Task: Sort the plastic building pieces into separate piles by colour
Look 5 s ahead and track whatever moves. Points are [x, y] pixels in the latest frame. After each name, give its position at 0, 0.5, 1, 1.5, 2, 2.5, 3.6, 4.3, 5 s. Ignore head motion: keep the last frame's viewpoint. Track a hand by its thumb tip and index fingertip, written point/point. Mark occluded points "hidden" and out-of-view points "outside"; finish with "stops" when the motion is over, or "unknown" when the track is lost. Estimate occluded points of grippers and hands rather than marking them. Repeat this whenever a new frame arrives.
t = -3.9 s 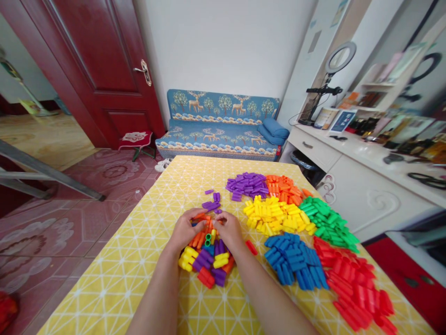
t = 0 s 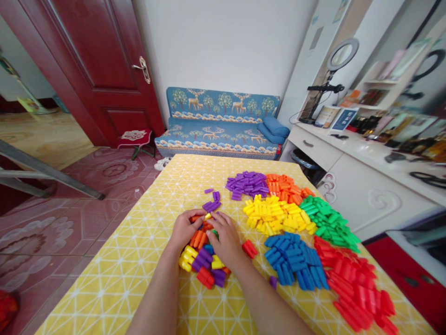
right hand: [210, 232]/[205, 221] [211, 231]/[204, 227] [210, 231]/[204, 228] [211, 232]/[204, 228] [210, 232]/[204, 228] [210, 231]/[204, 228] [208, 232]/[209, 215] [207, 241]/[203, 235] unknown

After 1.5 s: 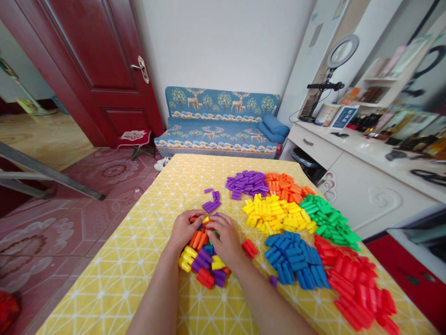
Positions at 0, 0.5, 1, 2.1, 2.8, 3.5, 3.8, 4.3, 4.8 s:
green building piece: [214, 248] [214, 248] [214, 248] [214, 248] [214, 248] [214, 248] [214, 248] [214, 248] [210, 224]
red building piece: [205, 278] [205, 278] [205, 278] [205, 278] [205, 278] [205, 278] [205, 278] [205, 278] [207, 244]
left hand: [203, 217]/[206, 213] [203, 216]/[206, 213] [203, 216]/[206, 213] [203, 215]/[205, 211] [203, 212]/[205, 209] [203, 212]/[205, 210] [203, 212]/[205, 210] [203, 212]/[205, 210] [187, 204]/[194, 204]
right hand: [210, 231]/[204, 227] [210, 231]/[203, 228] [210, 231]/[204, 228] [208, 232]/[208, 214] [207, 240]/[203, 234] unknown

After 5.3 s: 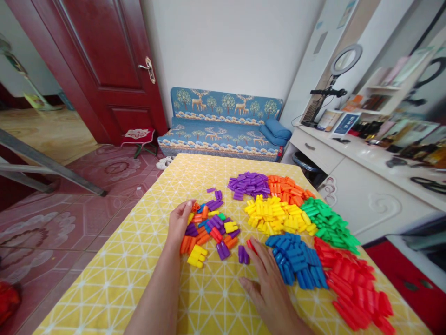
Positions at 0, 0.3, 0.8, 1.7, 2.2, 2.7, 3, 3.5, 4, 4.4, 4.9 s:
yellow three-prong piece: [231, 226] [231, 226] [221, 219] [216, 218] [215, 222] [214, 222] [213, 223] [214, 222] [214, 222] hidden hidden
red building piece: [251, 246] [249, 244] hidden hidden [227, 227] [227, 225] [227, 225] [227, 226] [227, 225] [226, 225] hidden
orange building piece: hidden hidden hidden hidden [197, 206] [195, 294] stops
purple building piece: hidden hidden hidden hidden hidden hidden hidden hidden [201, 240] [197, 235] [231, 202]
left hand: [192, 202]/[196, 201] [193, 202]/[196, 202] [195, 203]/[197, 203] [207, 212]/[206, 208] [197, 205]/[198, 202] [202, 224]/[211, 218] [203, 232]/[210, 219] [204, 231]/[207, 221] [205, 226]/[211, 220] [198, 239]/[203, 235] [229, 204]/[233, 200]
right hand: [244, 276]/[245, 248] [239, 268]/[241, 242] [217, 235]/[221, 220] [217, 224]/[217, 216] [222, 220]/[219, 215] stops

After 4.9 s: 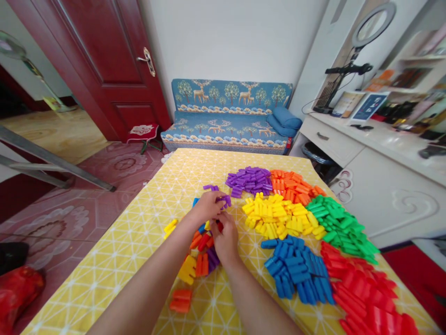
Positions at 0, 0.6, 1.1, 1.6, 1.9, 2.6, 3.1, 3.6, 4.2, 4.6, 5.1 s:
left hand: [223, 203]/[229, 198] [228, 206]/[235, 204] [203, 204]/[206, 201] [211, 203]/[211, 190] [211, 203]/[209, 203] [211, 203]/[212, 202] [209, 199]/[209, 197] [210, 197]/[209, 193] [212, 192]/[213, 187] [214, 192]/[213, 194] [214, 181]/[213, 181]

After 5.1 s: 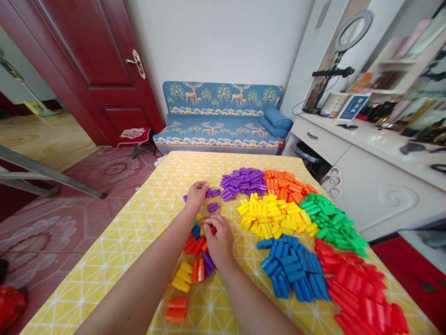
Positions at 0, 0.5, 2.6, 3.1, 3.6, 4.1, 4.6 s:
purple building piece: [185, 198] [185, 198] [185, 198] [185, 198] [185, 198] [190, 201] [193, 204]
left hand: [208, 184]/[208, 183] [212, 193]/[211, 187] unknown

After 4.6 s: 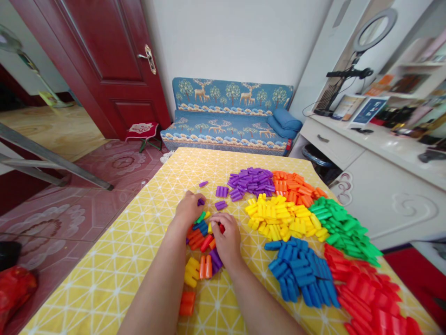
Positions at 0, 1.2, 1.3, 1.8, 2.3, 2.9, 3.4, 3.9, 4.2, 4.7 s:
red building piece: hidden hidden hidden hidden [221, 228] hidden hidden hidden hidden [212, 237]
purple building piece: [221, 205] [221, 205] [221, 205] [221, 204] [203, 190] [220, 183] hidden hidden hidden hidden
left hand: [201, 206]/[205, 201] [206, 189]/[212, 185] [206, 194]/[212, 191] [222, 209]/[226, 202] [207, 194]/[208, 193] [217, 187]/[214, 177] [171, 209]/[175, 205] [179, 211]/[186, 210] stops
right hand: [215, 223]/[209, 222] [216, 223]/[209, 222] [215, 223]/[209, 222] [215, 223]/[210, 223] [215, 223]/[208, 222] [215, 223]/[209, 222] [223, 220]/[220, 213] [212, 223]/[206, 218] [206, 226]/[201, 224] [206, 241]/[197, 235]

